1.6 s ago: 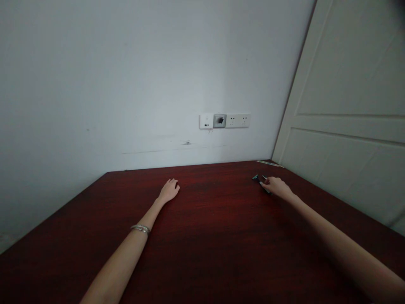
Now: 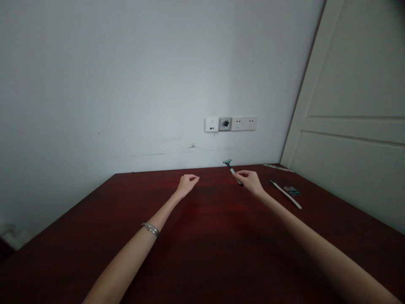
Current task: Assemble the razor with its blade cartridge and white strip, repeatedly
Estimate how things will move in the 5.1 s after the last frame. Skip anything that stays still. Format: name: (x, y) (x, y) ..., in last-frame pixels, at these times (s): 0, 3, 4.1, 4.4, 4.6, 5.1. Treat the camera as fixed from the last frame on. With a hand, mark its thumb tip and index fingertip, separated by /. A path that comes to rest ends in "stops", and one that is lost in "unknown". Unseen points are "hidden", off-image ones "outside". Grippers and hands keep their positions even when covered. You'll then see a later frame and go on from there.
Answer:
black and silver razor handle: (234, 174) (190, 203) stops
white toothbrush-like strip: (287, 194) (286, 194) (217, 204) (207, 205) stops
dark green razor blade cartridge: (227, 161) (191, 191) stops
left hand: (198, 178)/(199, 179) (186, 186)/(180, 190) (179, 177)/(181, 182) (180, 176)/(181, 182) (181, 176)/(183, 182) (186, 173)/(187, 179)
right hand: (233, 174)/(234, 177) (287, 196)/(290, 198) (217, 206)/(217, 207) (206, 209)/(207, 210) (205, 209)/(206, 209) (242, 192)/(240, 185)

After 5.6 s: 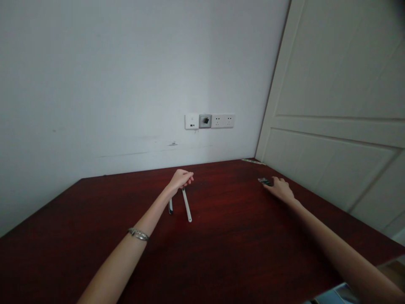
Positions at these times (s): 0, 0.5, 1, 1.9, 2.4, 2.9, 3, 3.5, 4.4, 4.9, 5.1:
black and silver razor handle: (171, 203) (171, 203) (171, 203) (171, 203) (171, 203) (171, 203) (171, 203) (171, 203) (170, 204) (176, 191) (179, 190)
clear blade cartridge case: (265, 182) (241, 182) (214, 183) (196, 193) stops
dark green razor blade cartridge: (171, 191) (171, 191) (171, 191) (171, 191) (171, 191) (171, 191) (171, 191) (172, 191) (171, 191) (177, 173) (177, 172)
left hand: (193, 174)/(192, 181) (192, 172)/(192, 179) (166, 174)/(167, 178) (160, 177)/(162, 181) (160, 178)/(161, 182) (165, 178)/(165, 184) (165, 183)/(165, 188) (172, 196)/(167, 202) (171, 198)/(167, 202) (178, 183)/(175, 190) (179, 182)/(181, 187)

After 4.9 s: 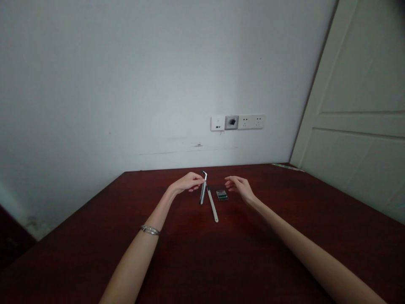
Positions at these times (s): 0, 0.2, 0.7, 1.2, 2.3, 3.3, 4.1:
black and silver razor handle: (204, 189) (206, 188) (209, 192) (214, 191) (209, 205) (204, 205) (204, 204)
dark green razor blade cartridge: (204, 172) (205, 171) (206, 174) (210, 173) (204, 189) (198, 196) (198, 194)
left hand: (206, 181)/(203, 188) (207, 181)/(208, 186) (209, 184)/(208, 190) (206, 182)/(210, 183) (181, 174)/(187, 173) (163, 179)/(167, 176) (162, 182)/(166, 178)
right hand: (229, 178)/(226, 180) (222, 181)/(218, 185) (214, 186)/(206, 192) (216, 179)/(208, 186) (207, 189)/(206, 200) (200, 194)/(201, 199) (200, 193)/(201, 198)

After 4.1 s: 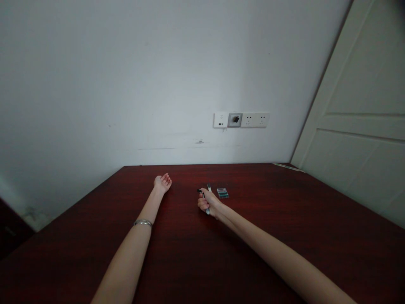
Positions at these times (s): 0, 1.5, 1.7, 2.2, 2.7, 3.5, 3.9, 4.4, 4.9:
black and silver razor handle: (205, 201) (210, 198) (211, 197) (212, 194) (219, 184) (218, 182) (213, 180) (213, 180) (199, 165)
dark green razor blade cartridge: (199, 191) (206, 180) (206, 179) (202, 172) (199, 180) (195, 191) stops
left hand: (163, 177)/(166, 174) (201, 181)/(210, 176) (201, 181)/(210, 176) (199, 174)/(205, 170) (198, 191)/(194, 185) (197, 181)/(193, 183) unknown
right hand: (201, 190)/(203, 195) (207, 185)/(208, 194) (207, 184)/(209, 193) (210, 181)/(209, 187) (218, 174)/(214, 174) (216, 175)/(213, 171) (212, 176)/(213, 173) (212, 175)/(213, 172) (216, 179)/(214, 177)

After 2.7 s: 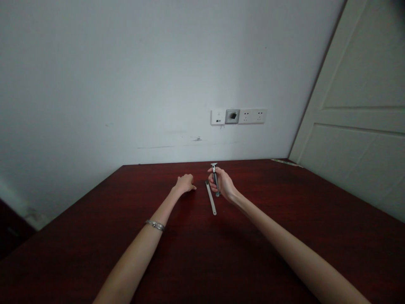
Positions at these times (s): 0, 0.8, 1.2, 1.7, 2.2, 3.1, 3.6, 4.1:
black and silver razor handle: (216, 180) (215, 178) (210, 176) (210, 176) (195, 162) (195, 162) (199, 168) (207, 175)
white toothbrush-like strip: (211, 198) (211, 198) (211, 198) (211, 198) (211, 198) (210, 194) (230, 160) (221, 171)
dark green razor blade cartridge: (196, 176) (192, 188) stops
left hand: (196, 188)/(192, 182) (195, 178)/(191, 180) unknown
right hand: (215, 170)/(211, 171) (213, 171)/(209, 167) (208, 172)/(210, 169) (208, 171)/(210, 169) (213, 175)/(211, 174) (210, 194)/(208, 184) (226, 163)/(226, 161) (212, 174)/(212, 169)

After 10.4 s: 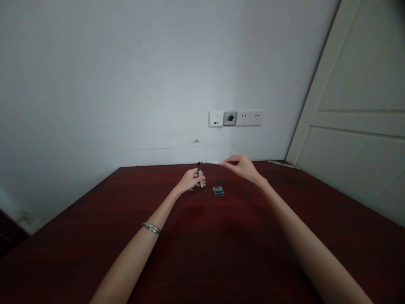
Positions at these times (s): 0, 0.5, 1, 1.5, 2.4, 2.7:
white toothbrush-like strip: (221, 163) (217, 167) (216, 168) (215, 169) (218, 178) (216, 180)
right hand: (222, 164)/(223, 166) (215, 168)/(217, 169) (215, 169)/(216, 170) (213, 170)/(214, 172) (213, 171)/(213, 175) (210, 173)/(210, 177)

